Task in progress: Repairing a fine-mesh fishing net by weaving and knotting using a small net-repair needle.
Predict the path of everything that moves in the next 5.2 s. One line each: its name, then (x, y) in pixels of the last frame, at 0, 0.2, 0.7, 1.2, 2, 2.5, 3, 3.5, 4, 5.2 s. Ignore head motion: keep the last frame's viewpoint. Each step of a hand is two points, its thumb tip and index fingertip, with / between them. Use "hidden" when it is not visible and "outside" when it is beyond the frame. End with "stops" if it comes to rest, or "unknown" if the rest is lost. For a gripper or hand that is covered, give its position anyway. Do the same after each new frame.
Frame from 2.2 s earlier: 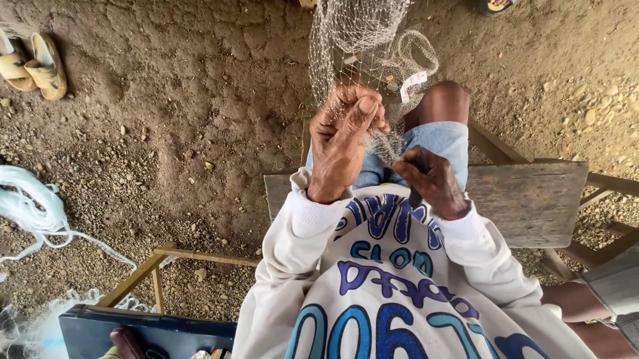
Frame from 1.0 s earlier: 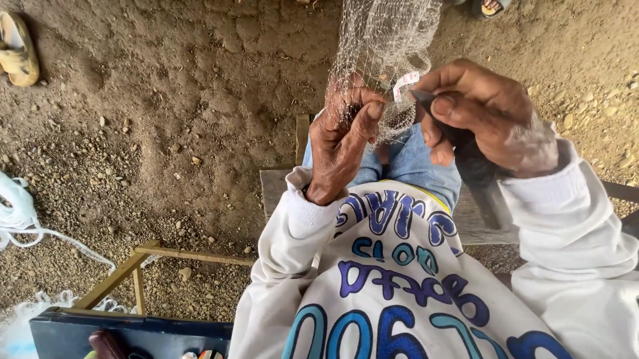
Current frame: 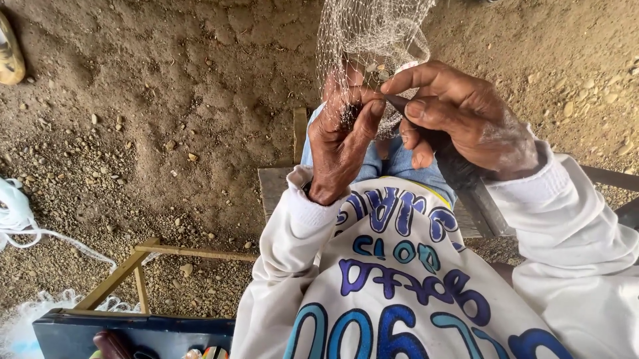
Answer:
knife with black wrapped handle: (455, 162) (454, 163) (450, 162) (449, 161) (486, 153) (482, 161) (456, 167) (451, 165) (449, 163) (448, 138)
right hand: (413, 109)/(388, 93) (412, 109)/(387, 93) (411, 108)/(387, 91) (408, 107)/(386, 91) (469, 88)/(456, 64) (451, 109)/(431, 93) (415, 112)/(392, 95) (411, 110)/(390, 94) (413, 109)/(394, 92) (432, 121)/(438, 102)

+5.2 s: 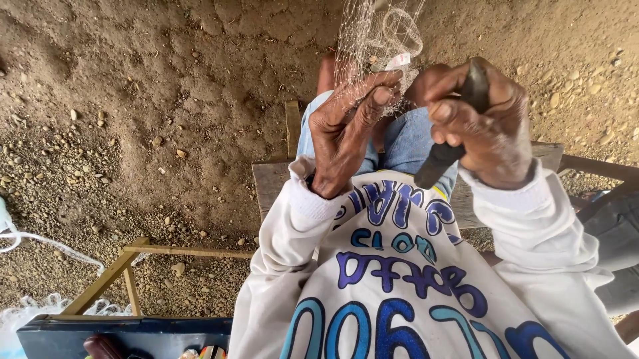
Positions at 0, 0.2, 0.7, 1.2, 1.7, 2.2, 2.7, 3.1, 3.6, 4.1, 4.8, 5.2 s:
fine white mesh fishing net: (375, 42) (384, 37) (388, 39) (422, 30) (389, 40) (390, 49) (389, 54) (387, 57) (372, 53) (374, 60) (370, 32) (386, 24)
knife with black wrapped handle: (454, 132) (432, 129) (429, 143) (433, 145) (430, 146) (422, 152) (412, 155) (426, 155) (424, 254) (452, 185) (460, 118) (466, 86)
left hand: (384, 103)/(389, 90) (384, 105)/(393, 85) (381, 92)/(390, 73) (409, 76)/(423, 43) (385, 77)/(399, 65) (397, 102)/(400, 92) (400, 104)/(397, 98) (394, 109)/(391, 94) (377, 114)/(376, 102) (381, 113)/(381, 111) (364, 139)/(361, 135) (372, 140)/(368, 136)
right hand: (438, 114)/(444, 95) (394, 134)/(421, 80) (420, 115)/(432, 99) (422, 119)/(427, 110) (418, 117)/(421, 117) (411, 124)/(410, 124) (401, 129)/(399, 125) (424, 130)/(430, 120) (410, 206)/(396, 207) (441, 137)/(420, 126) (470, 60)/(457, 52) (468, 5)/outside

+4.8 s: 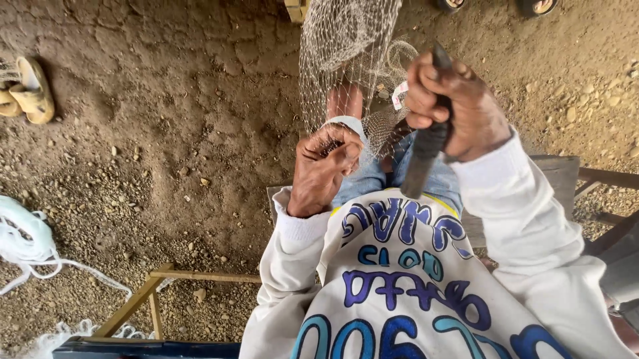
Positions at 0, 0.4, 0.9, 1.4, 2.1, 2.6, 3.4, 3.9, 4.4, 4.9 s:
fine white mesh fishing net: (351, 65) (362, 57) (363, 63) (376, 55) (369, 66) (368, 75) (359, 82) (369, 82) (364, 85) (364, 85)
knife with black wrapped handle: (431, 130) (432, 102) (434, 113) (444, 115) (437, 118) (425, 127) (444, 260) (436, 198) (432, 187) (430, 185)
left hand: (353, 153)/(352, 150) (363, 154)/(359, 151) (369, 147)/(365, 148) (370, 141)/(369, 142) (375, 141)/(373, 144) (375, 139)/(373, 142) (369, 135)/(373, 126) (382, 135)/(380, 131) (378, 135)/(377, 132) (376, 134)/(377, 131)
right hand: (434, 80)/(421, 75) (421, 38)/(411, 32) (419, 56)/(404, 55) (422, 72)/(405, 74) (447, 64)/(403, 72) (398, 97)/(388, 93) (435, 230)/(421, 216) (422, 159)/(406, 145) (403, 142)/(384, 127) (400, 138)/(385, 124)

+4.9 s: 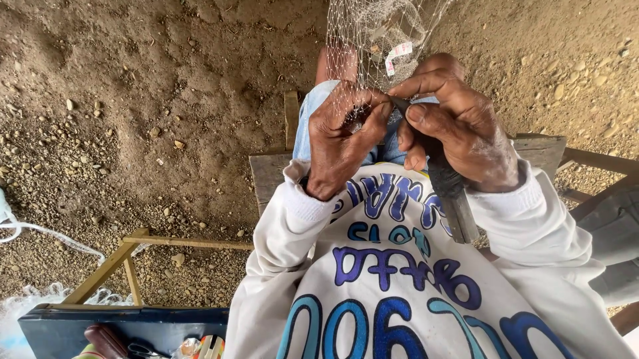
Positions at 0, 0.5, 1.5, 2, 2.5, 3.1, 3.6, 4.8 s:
fine white mesh fishing net: (375, 46) (380, 47) (382, 49) (383, 51) (386, 51) (388, 49) (379, 50) (387, 53)
knife with black wrapped handle: (442, 172) (443, 169) (458, 168) (452, 171) (453, 171) (452, 167) (456, 176) (428, 183)
left hand: (384, 107)/(386, 104) (389, 105)/(386, 94) (391, 110)/(395, 119) (390, 106)/(388, 114) (392, 107)/(391, 110) (381, 111)/(388, 96) (378, 110)/(392, 89) (383, 109)/(383, 98)
right hand: (414, 114)/(396, 96) (412, 105)/(398, 89) (432, 112)/(405, 94) (416, 114)/(396, 98) (418, 112)/(397, 96) (421, 104)/(406, 86) (436, 120)/(412, 112) (405, 136)/(392, 130)

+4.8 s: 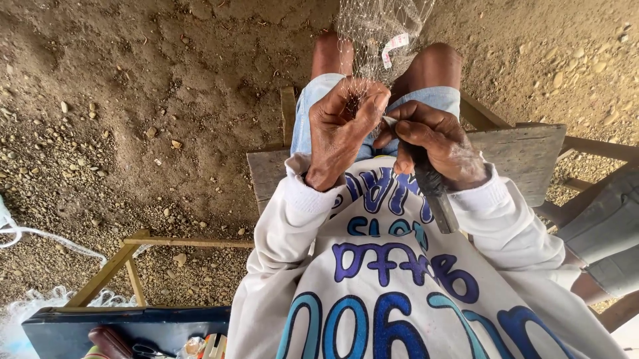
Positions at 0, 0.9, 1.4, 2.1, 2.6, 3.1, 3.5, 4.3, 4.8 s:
fine white mesh fishing net: (379, 42) (369, 43) (370, 45) (372, 46) (367, 45) (385, 43) (390, 46) (396, 44) (383, 45)
knife with black wrapped handle: (425, 174) (440, 163) (436, 164) (433, 160) (450, 148) (450, 107) (449, 119) (415, 133) (436, 134)
left hand: (378, 100)/(378, 88) (373, 102)/(371, 100) (373, 103)/(370, 98) (371, 101)/(370, 95) (373, 110)/(370, 94) (372, 101)/(390, 87) (362, 92)/(378, 77) (408, 103)/(408, 83) (393, 96)/(396, 86)
right hand: (401, 127)/(388, 121) (406, 110)/(383, 89) (400, 107)/(381, 92) (401, 103)/(385, 88) (432, 84)/(419, 60) (402, 104)/(421, 50) (416, 99)/(411, 97) (389, 112)/(400, 95) (439, 102)/(448, 87)

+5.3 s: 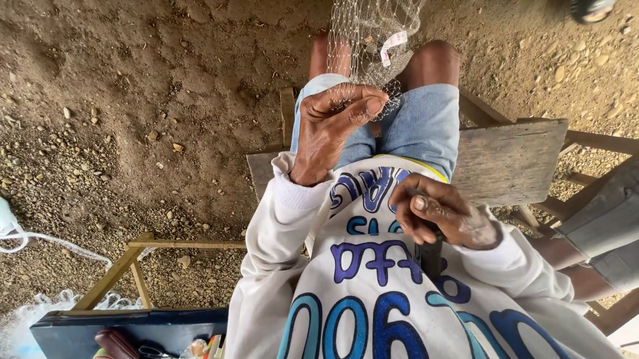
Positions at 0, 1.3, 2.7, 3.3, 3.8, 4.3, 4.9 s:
fine white mesh fishing net: (371, 45) (388, 41) (368, 62) (370, 66) (360, 72) (357, 83) (346, 86)
knife with black wrapped handle: (429, 244) (427, 112) (410, 133) (405, 146) (435, 232) (416, 206) (409, 188)
left hand: (382, 103)/(382, 88) (363, 115)/(360, 66) (351, 122)/(359, 119) (351, 114)/(360, 114) (343, 122)/(351, 121) (340, 128)/(347, 126) (331, 139)/(339, 136)
right hand: (413, 202)/(392, 207) (404, 80)/(405, 80) (373, 127)/(374, 116) (383, 127)/(385, 119) (417, 202)/(409, 192) (403, 171)/(386, 163) (369, 141)/(354, 128)

